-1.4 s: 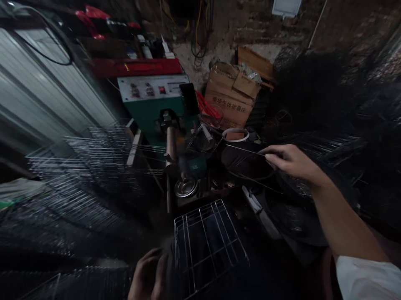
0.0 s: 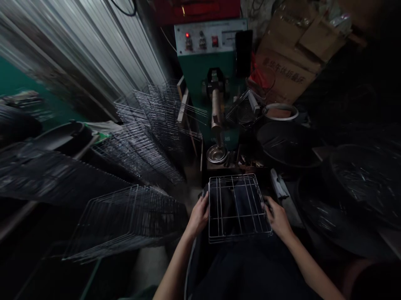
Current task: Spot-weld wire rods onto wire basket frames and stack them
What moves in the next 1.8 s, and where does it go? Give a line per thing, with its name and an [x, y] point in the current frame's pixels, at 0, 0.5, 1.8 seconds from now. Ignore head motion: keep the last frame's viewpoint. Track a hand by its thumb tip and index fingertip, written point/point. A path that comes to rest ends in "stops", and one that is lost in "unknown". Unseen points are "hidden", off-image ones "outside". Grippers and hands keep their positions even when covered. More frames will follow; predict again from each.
left hand: [211, 204]/[211, 192] [213, 204]/[212, 192] [206, 204]/[207, 173]
right hand: [263, 203]/[259, 197] [263, 204]/[259, 196] [269, 235]/[262, 206]

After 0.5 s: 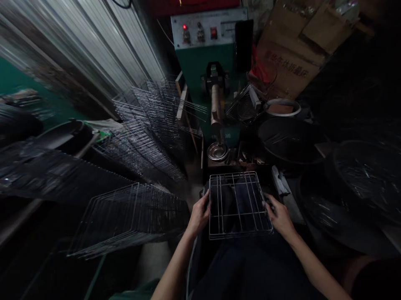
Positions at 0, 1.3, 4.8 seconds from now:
wire basket frame: [239, 205] [237, 210] [243, 187]
left hand: [213, 201]/[212, 189] [206, 202]/[206, 170] [240, 194]/[238, 174]
right hand: [264, 201]/[260, 193] [269, 232]/[263, 203] [352, 188]/[356, 191]

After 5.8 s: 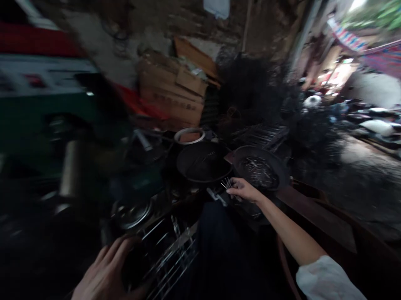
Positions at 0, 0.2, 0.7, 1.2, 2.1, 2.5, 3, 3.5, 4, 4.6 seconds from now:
wire basket frame: [160, 257] [125, 264] [94, 280] [81, 282] [81, 277] [78, 276] [75, 276] [78, 271] [85, 257] [83, 260]
bunch of short wire rods: [228, 185] [198, 200] [142, 245] [131, 257] [130, 250] [126, 249] [125, 247] [123, 237] [119, 233] [119, 231]
left hand: [148, 269]/[143, 236] [127, 277]/[118, 244] [109, 287]/[97, 257] [100, 295]/[88, 262] [95, 282]/[86, 248] [89, 280]/[82, 247] [91, 272]/[82, 246] [90, 266]/[85, 235] [89, 255]/[84, 231] [90, 258]/[89, 230]
right hand: [225, 189]/[229, 188] [192, 210]/[194, 208] [130, 254]/[119, 257] [131, 262]/[106, 266] [122, 252]/[103, 254] [115, 251]/[97, 252] [113, 250]/[98, 249] [111, 241]/[100, 241] [106, 236]/[96, 236] [107, 234]/[96, 235]

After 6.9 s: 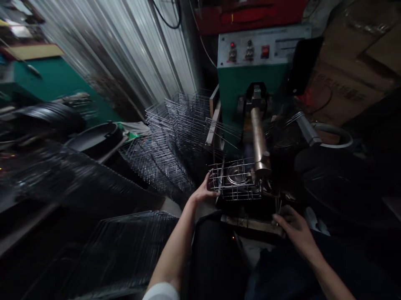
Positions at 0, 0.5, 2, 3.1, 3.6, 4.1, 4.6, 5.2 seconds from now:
wire basket frame: [235, 181] [265, 208] [282, 201] [271, 192] [266, 185] [262, 184] [262, 188] [238, 209]
bunch of short wire rods: [278, 208] [288, 232] [278, 218] [269, 201] [269, 191] [268, 188] [297, 211] [294, 260]
left hand: [219, 195]/[212, 169] [247, 224]/[234, 188] [268, 219]/[255, 194] [259, 201]/[250, 181] [256, 193]/[247, 174] [254, 192]/[246, 170] [244, 207]/[235, 184] [221, 229]/[208, 198]
right hand: [273, 214]/[278, 216] [270, 231]/[262, 229] [271, 218]/[259, 215] [261, 198]/[254, 196] [265, 187]/[261, 188] [263, 186]/[259, 187] [282, 207]/[288, 207] [302, 273]/[278, 254]

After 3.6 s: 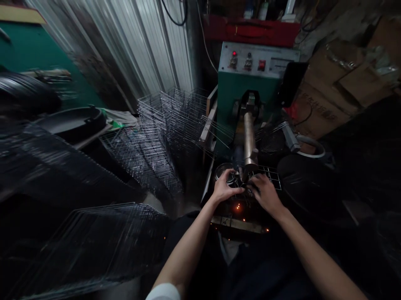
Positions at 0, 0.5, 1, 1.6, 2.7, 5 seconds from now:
wire basket frame: [252, 182] [248, 181] [248, 186] [224, 204] [265, 201] [252, 181]
bunch of short wire rods: [254, 188] [253, 185] [276, 205] [270, 240] [259, 217] [253, 187]
left hand: [242, 189]/[236, 172] [240, 189]/[235, 168] [230, 203]/[223, 182] [206, 222]/[197, 192] [248, 216]/[242, 194] unknown
right hand: [251, 185]/[248, 185] [249, 183]/[246, 184] [264, 201]/[269, 202] [275, 249]/[258, 237] [257, 216]/[244, 209] [249, 182]/[247, 184]

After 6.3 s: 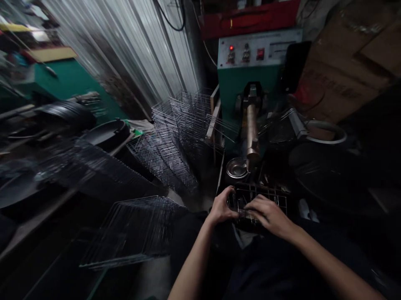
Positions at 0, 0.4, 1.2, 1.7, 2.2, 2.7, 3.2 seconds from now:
wire basket frame: [258, 203] [274, 194] [275, 191] [275, 188] [272, 182] [267, 176] [262, 174]
bunch of short wire rods: [253, 213] [266, 205] [263, 205] [263, 202] [261, 196] [257, 186] [260, 179]
left hand: [241, 215]/[235, 192] [257, 209]/[250, 188] [257, 207]/[250, 186] [256, 204]/[250, 184] [255, 196]/[248, 178] [252, 187]/[246, 171] [249, 180]/[244, 165]
right hand: [251, 212]/[245, 211] [267, 209]/[255, 200] [263, 205]/[252, 198] [261, 202]/[251, 198] [259, 195]/[249, 191] [255, 184]/[246, 181] [255, 175]/[255, 176]

